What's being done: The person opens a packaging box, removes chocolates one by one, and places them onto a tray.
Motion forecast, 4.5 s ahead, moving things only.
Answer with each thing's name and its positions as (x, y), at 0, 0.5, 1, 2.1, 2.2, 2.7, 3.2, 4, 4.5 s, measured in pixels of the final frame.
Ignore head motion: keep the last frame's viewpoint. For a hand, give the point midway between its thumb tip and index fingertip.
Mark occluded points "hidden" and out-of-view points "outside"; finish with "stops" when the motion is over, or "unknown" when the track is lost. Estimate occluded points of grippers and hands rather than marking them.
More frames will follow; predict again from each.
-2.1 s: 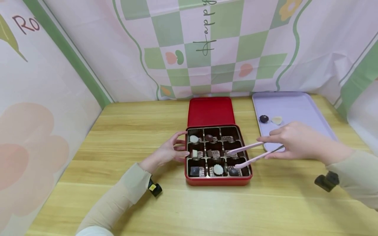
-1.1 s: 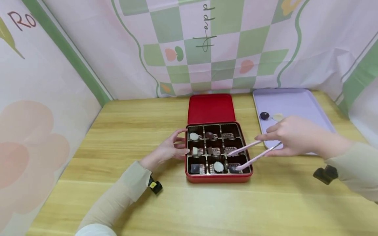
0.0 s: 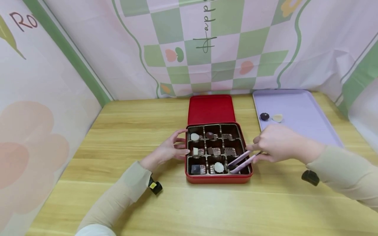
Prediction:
pink tongs: (245, 161) (248, 158) (252, 151) (265, 139) (269, 137) (287, 128) (308, 118) (309, 120) (311, 120)
dark round ridged chocolate: (233, 168) (233, 167) (232, 156) (244, 139) (247, 138) (265, 128) (286, 117) stops
right hand: (256, 156) (261, 156) (268, 150) (284, 140) (288, 139) (309, 130) (330, 121) (325, 122) (329, 123)

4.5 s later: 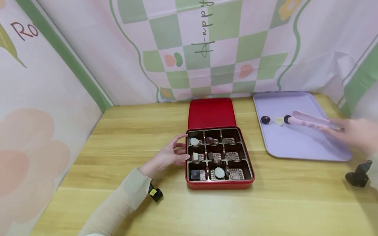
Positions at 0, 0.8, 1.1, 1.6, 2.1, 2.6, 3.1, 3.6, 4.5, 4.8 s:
pink tongs: (313, 122) (301, 117) (286, 118) (268, 122) (250, 126) (231, 130) (224, 131) (219, 135) (223, 132) (222, 129)
right hand: (332, 124) (320, 120) (305, 120) (284, 124) (265, 127) (245, 128) (240, 128) (235, 134) (237, 129) (236, 126)

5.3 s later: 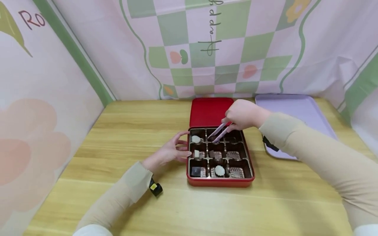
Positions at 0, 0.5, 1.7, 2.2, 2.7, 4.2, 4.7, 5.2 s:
pink tongs: (220, 131) (222, 133) (234, 126) (253, 126) (276, 123) (289, 131) (289, 129) (272, 133)
brown shell-shaped chocolate: (211, 138) (212, 138) (219, 128) (235, 126) (257, 120) (269, 131) stops
right hand: (234, 128) (236, 129) (248, 125) (270, 126) (294, 125) (305, 132) (306, 131) (289, 135)

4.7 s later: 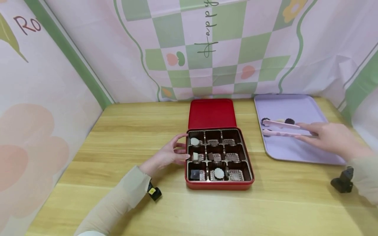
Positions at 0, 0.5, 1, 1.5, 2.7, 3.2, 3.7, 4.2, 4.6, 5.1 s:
pink tongs: (288, 130) (271, 134) (263, 134) (243, 143) (230, 147) (223, 147) (222, 149) (224, 150) (224, 149) (228, 149)
right hand: (305, 132) (288, 136) (277, 137) (258, 142) (243, 144) (237, 143) (237, 146) (237, 146) (237, 145) (242, 146)

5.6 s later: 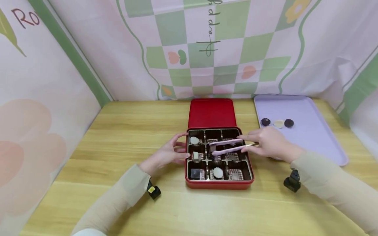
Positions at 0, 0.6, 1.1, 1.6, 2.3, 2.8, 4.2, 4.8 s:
pink tongs: (232, 146) (246, 143) (275, 139) (301, 133) (303, 135) (303, 135) (271, 134) (246, 142)
brown rectangular chocolate: (213, 149) (225, 144) (252, 137) (278, 129) (280, 132) stops
right hand: (247, 144) (261, 142) (291, 141) (321, 137) (319, 137) (322, 137) (287, 135) (263, 140)

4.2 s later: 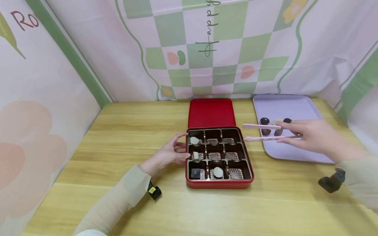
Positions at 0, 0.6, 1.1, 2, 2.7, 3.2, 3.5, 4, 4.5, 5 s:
pink tongs: (270, 133) (246, 141) (234, 155) (231, 160) (225, 167) (225, 166) (225, 165) (229, 160) (225, 164) (227, 162)
right hand: (286, 134) (262, 140) (248, 152) (245, 155) (238, 161) (238, 161) (240, 159) (243, 154) (239, 159) (241, 157)

